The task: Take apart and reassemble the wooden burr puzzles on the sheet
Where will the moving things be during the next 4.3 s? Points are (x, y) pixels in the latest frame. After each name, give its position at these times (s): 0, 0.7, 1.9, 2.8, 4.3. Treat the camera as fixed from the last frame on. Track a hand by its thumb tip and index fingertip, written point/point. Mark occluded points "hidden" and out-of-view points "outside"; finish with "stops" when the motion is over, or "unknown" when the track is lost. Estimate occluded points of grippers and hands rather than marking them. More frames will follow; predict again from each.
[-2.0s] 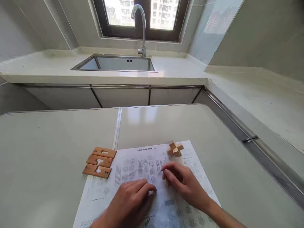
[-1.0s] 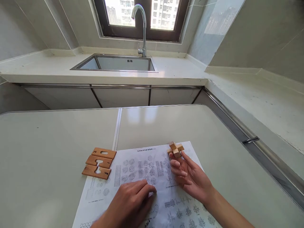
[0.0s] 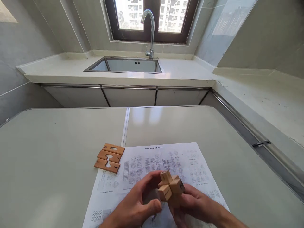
wooden block burr puzzle: (171, 187) (164, 196) (159, 182) (165, 190) (165, 184)
left hand: (162, 207)/(168, 177) outside/(162, 190) (166, 200)/(155, 174) (171, 210)/(163, 178) (157, 194)/(157, 178)
right hand: (175, 194)/(172, 214) (167, 198)/(160, 199) (169, 178)/(166, 177) (170, 190)/(164, 184) (178, 173)/(183, 179)

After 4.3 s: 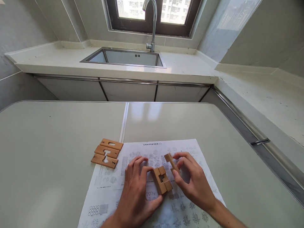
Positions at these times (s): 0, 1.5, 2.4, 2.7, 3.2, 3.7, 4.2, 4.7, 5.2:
wooden block burr puzzle: (162, 179) (159, 176) (156, 180) (136, 182) (92, 190) (93, 189) (95, 189) stops
left hand: (154, 189)/(155, 173) (157, 185)/(157, 166) (157, 187)/(160, 168) (142, 187)/(136, 165) (105, 190)/(89, 170) (108, 187)/(93, 171) (96, 180)/(90, 165) (100, 164)/(105, 149) (105, 156)/(113, 147)
right hand: (176, 169)/(181, 174) (170, 177)/(170, 180) (168, 180)/(165, 182) (169, 179)/(166, 183) stops

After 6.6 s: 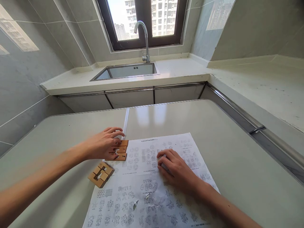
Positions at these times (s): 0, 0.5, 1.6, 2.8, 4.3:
flat slotted wooden plate marked 2: (122, 143) (132, 147) (152, 154) (151, 152) (153, 150)
flat slotted wooden plate marked 1: (120, 150) (130, 155) (155, 162) hidden hidden
flat slotted wooden plate marked 3: (118, 157) (127, 162) (158, 170) (161, 164) (159, 161)
left hand: (114, 152)/(117, 150) (127, 158)/(126, 155) (147, 156)/(147, 153) (148, 155)/(153, 153) (149, 160)/(152, 148)
right hand: (161, 166)/(160, 169) (161, 166)/(160, 169) (161, 175)/(163, 165) (159, 165)/(165, 167) (158, 164)/(164, 179)

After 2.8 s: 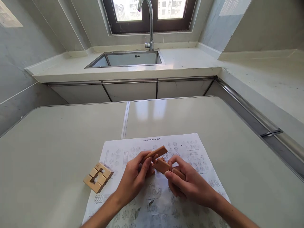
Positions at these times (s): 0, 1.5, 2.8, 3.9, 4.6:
flat slotted wooden plate marked 2: (155, 155) (158, 152) (164, 158) stops
flat slotted wooden plate marked 3: (167, 169) (164, 166) stops
left hand: (152, 159)/(158, 156) (152, 164)/(157, 152) (154, 168)/(164, 157) stops
right hand: (166, 172)/(171, 173) (165, 171)/(170, 187) (165, 170)/(172, 187) stops

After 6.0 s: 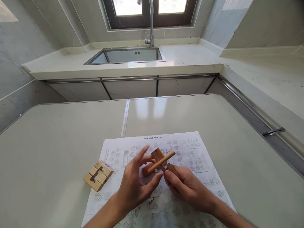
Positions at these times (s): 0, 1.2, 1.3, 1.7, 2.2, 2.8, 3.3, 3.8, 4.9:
flat slotted wooden plate marked 2: (160, 163) (146, 158) (146, 158) (147, 159) (153, 166) (156, 179) (162, 174) (159, 182) (166, 151)
flat slotted wooden plate marked 1: hidden (158, 165) (158, 164) (175, 163) (177, 165) (171, 180) (160, 175) (153, 181) (169, 156)
flat slotted wooden plate marked 3: (164, 163) (147, 170) (147, 171) (147, 171) (151, 179) (156, 191) (150, 190) (151, 193) (168, 157)
left hand: (159, 171)/(150, 145) (141, 149)/(138, 164) (141, 149)/(139, 164) (142, 150)/(140, 164) (148, 154)/(147, 167) (158, 164)/(155, 177) (152, 159)/(149, 173) (154, 161)/(157, 174) (150, 155)/(162, 158)
right hand: (166, 172)/(173, 187) (164, 169)/(158, 162) (165, 167)/(159, 164) (173, 157)/(172, 162) (175, 159)/(169, 161) (171, 177)/(161, 181) (168, 173)/(162, 173) (163, 178)/(165, 177) (175, 159)/(175, 177)

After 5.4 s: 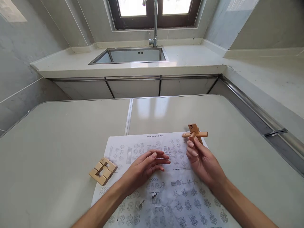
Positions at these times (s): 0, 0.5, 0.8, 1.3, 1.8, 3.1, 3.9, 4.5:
wooden block burr puzzle: (103, 171) (103, 171) (103, 171) (103, 171) (110, 169) (162, 166) (165, 170) (164, 172)
left hand: (157, 154)/(164, 155) (160, 155)/(166, 157) (148, 175)/(150, 174) (115, 173)/(99, 161) (120, 174)/(108, 156) (157, 182)/(154, 156) (166, 179)/(160, 164) (166, 176)/(164, 172)
right hand: (193, 137)/(191, 136) (196, 136)/(192, 138) (179, 150)/(178, 153) (171, 161)/(173, 165) (172, 161)/(173, 165) (170, 176)/(170, 152) (159, 189)/(168, 164) (156, 192)/(168, 165)

